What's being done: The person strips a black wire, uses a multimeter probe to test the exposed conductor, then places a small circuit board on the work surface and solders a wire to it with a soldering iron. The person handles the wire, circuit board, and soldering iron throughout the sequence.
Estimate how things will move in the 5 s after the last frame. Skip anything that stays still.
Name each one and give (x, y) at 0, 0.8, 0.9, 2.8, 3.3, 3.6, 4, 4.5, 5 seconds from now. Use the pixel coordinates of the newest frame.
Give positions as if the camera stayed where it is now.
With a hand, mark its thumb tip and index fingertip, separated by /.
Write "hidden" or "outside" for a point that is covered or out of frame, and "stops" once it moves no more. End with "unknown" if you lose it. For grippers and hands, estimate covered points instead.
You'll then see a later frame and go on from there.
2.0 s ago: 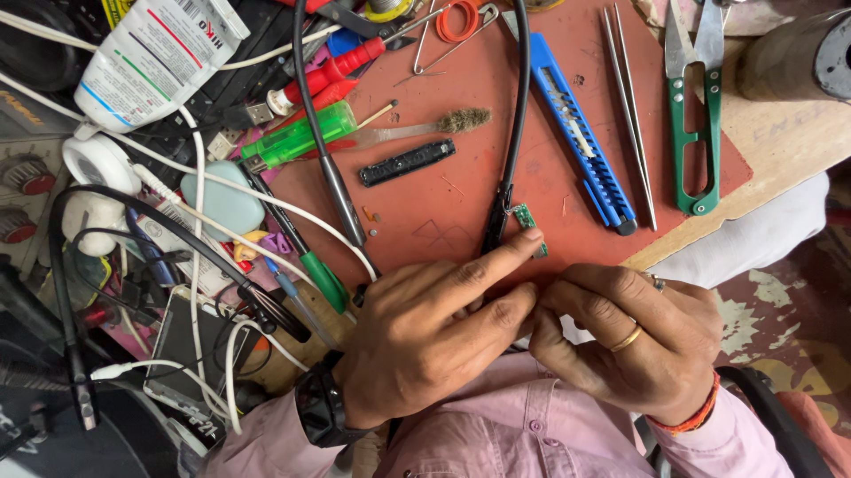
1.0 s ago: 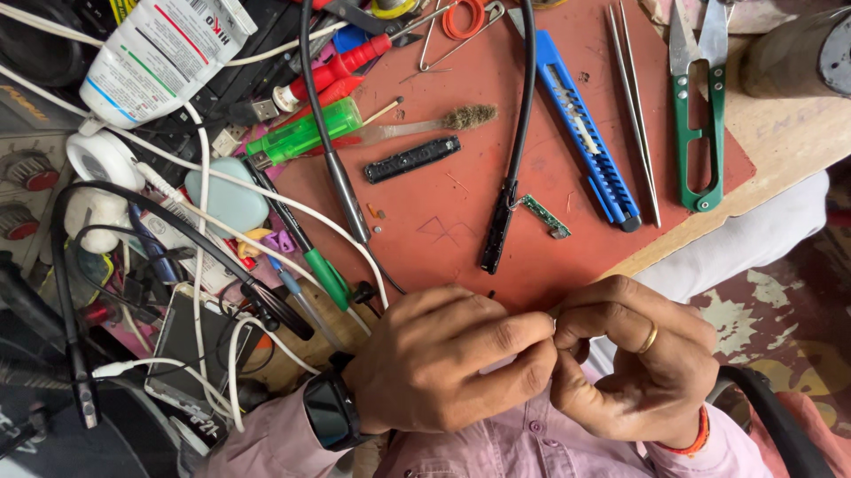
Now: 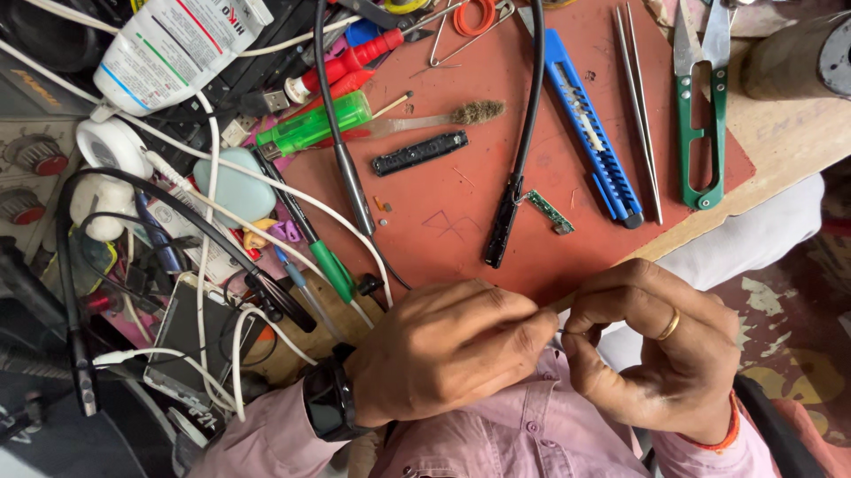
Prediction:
small green circuit board: (549, 212) (527, 214) (529, 211) (521, 226) (515, 227) (520, 220) (517, 222) (519, 221) (545, 212)
left hand: (540, 350)/(553, 317) (513, 286)/(507, 275) (509, 284)/(506, 266) (500, 281)/(482, 293) (508, 282)/(494, 265) (505, 283)/(497, 265) (511, 285)/(499, 265) (515, 289)/(501, 262) (524, 298)/(516, 275)
right hand: (572, 325)/(582, 310) (542, 301)/(537, 250) (544, 303)/(539, 253) (624, 253)/(633, 216) unknown

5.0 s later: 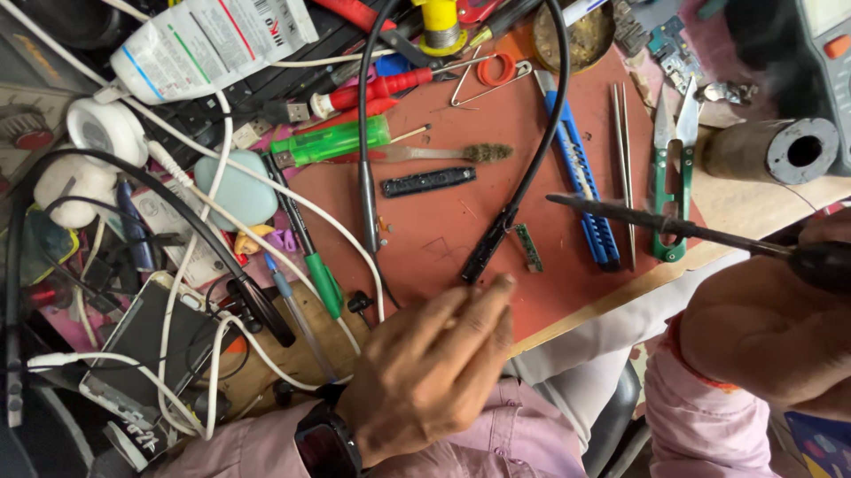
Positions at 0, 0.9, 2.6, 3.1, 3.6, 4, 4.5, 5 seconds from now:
small green circuit board: (528, 247) (530, 250) (531, 248) (531, 248) (530, 246) (520, 238) (503, 230) (497, 236)
orange-handled soldering iron: (791, 255) (748, 307) (732, 298) (733, 297) (820, 311) outside outside (558, 186)
left hand: (502, 325)/(497, 303) (533, 359)/(525, 336) (536, 357)/(523, 335) (535, 358)/(522, 333) (531, 355)/(524, 330) (514, 328)/(519, 303) (509, 295)/(511, 278) (486, 320)/(495, 298)
right hand: outside/(809, 253) (800, 322)/(825, 305) (836, 353)/(789, 302) (824, 325)/(768, 276) unknown

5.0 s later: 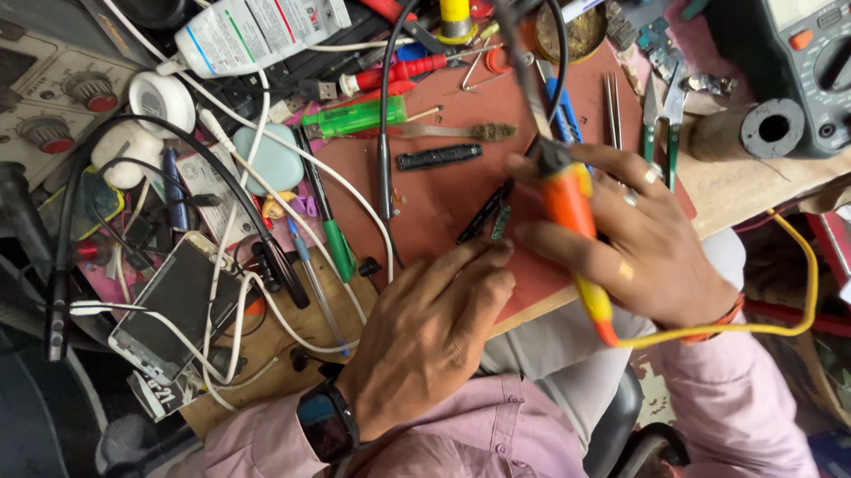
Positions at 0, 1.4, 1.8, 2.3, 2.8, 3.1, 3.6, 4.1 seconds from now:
small green circuit board: (501, 222) (501, 262) stops
orange-handled soldering iron: (557, 170) (588, 284) (597, 290) (591, 291) (590, 292) (588, 296) (600, 308) (613, 315)
left hand: (489, 299)/(498, 277) (481, 323)/(476, 301) (477, 304)/(469, 297) (478, 301)/(465, 304) (480, 297)/(471, 287) (471, 309)/(473, 281) stops
right hand: (546, 245)/(530, 222) (537, 319)/(535, 313) (541, 319)/(535, 312) (533, 327)/(530, 320) (537, 326)/(534, 320) (539, 325)/(531, 321) (541, 337)/(534, 333) (546, 337)/(549, 341)

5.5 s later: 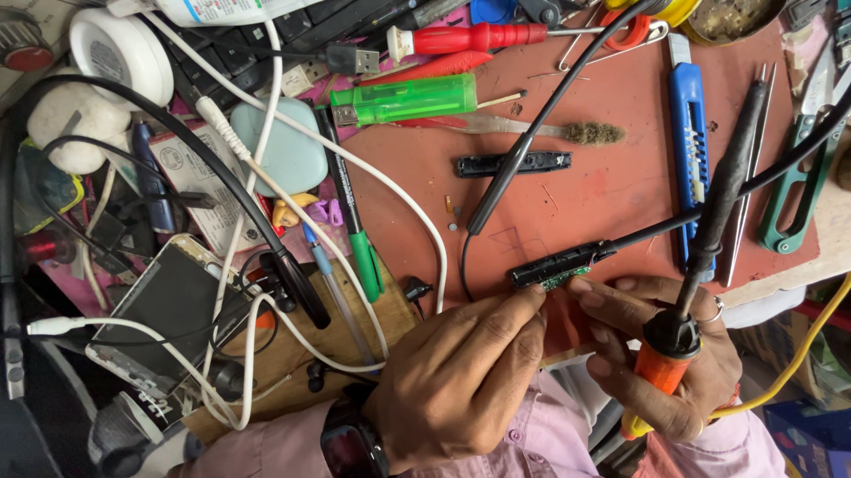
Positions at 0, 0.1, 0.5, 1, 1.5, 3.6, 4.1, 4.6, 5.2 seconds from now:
orange-handled soldering iron: (672, 335) (671, 336) (674, 342) (645, 336) (627, 331) hidden hidden (750, 294) (738, 265)
left hand: (539, 328)/(528, 308) (537, 328)/(528, 307) (533, 324)/(529, 302) (537, 325)/(529, 300) (523, 341)/(532, 303) (541, 325)/(533, 300) stops
right hand: (585, 360)/(583, 351) (584, 363)/(582, 358) (596, 375)/(593, 311) (571, 365)/(568, 346) (564, 355)/(565, 353) unknown

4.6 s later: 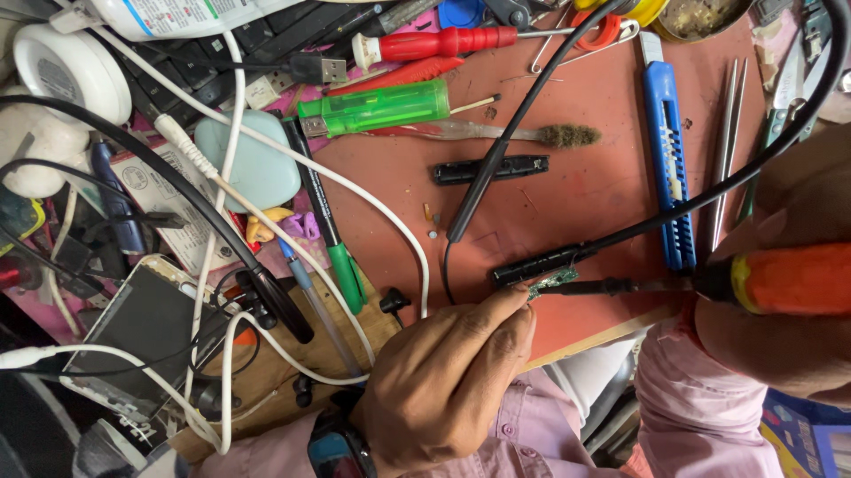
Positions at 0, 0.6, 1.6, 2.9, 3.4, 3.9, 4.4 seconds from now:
small green circuit board: (553, 280) (552, 275) (551, 277) (550, 275) (549, 275) (521, 276) (503, 278)
orange-handled soldering iron: (729, 281) (716, 254) (703, 247) (703, 245) (844, 278) outside outside
left hand: (523, 322)/(515, 302) (526, 323)/(519, 300) (526, 320)/(519, 298) (525, 319)/(516, 300) (522, 312)/(515, 294) (491, 293)/(492, 286) (477, 311)/(479, 293)
right hand: (766, 218)/(804, 200) (760, 202)/(794, 183) (764, 186)/(787, 176) (774, 176)/(784, 179) unknown

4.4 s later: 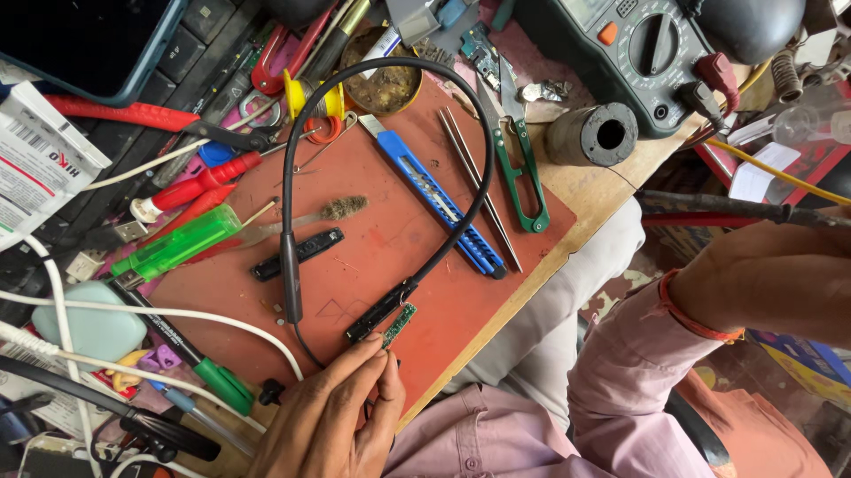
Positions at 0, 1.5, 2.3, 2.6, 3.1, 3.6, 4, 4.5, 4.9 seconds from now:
small green circuit board: (398, 325) (412, 316) (431, 313) (428, 311) (437, 313) (430, 313) (418, 314) stops
orange-handled soldering iron: (785, 215) (663, 264) (656, 245) (654, 245) (654, 250) (647, 240) (681, 253) (633, 271) (519, 302)
left hand: (387, 363)/(376, 349) (407, 354)/(390, 347) (437, 380)/(426, 369) (447, 382)/(431, 371) (449, 371)/(429, 361) (450, 387)/(442, 369) (437, 373)/(424, 368) (420, 372)/(413, 374) (424, 373)/(412, 378)
right hand: outside/(842, 240) (722, 241)/(745, 240) (690, 223)/(723, 215) (691, 224)/(731, 216) (686, 226)/(735, 217) (686, 231)/(745, 221) (691, 257)/(755, 242) (666, 326)/(647, 254) (494, 358)/(486, 327)

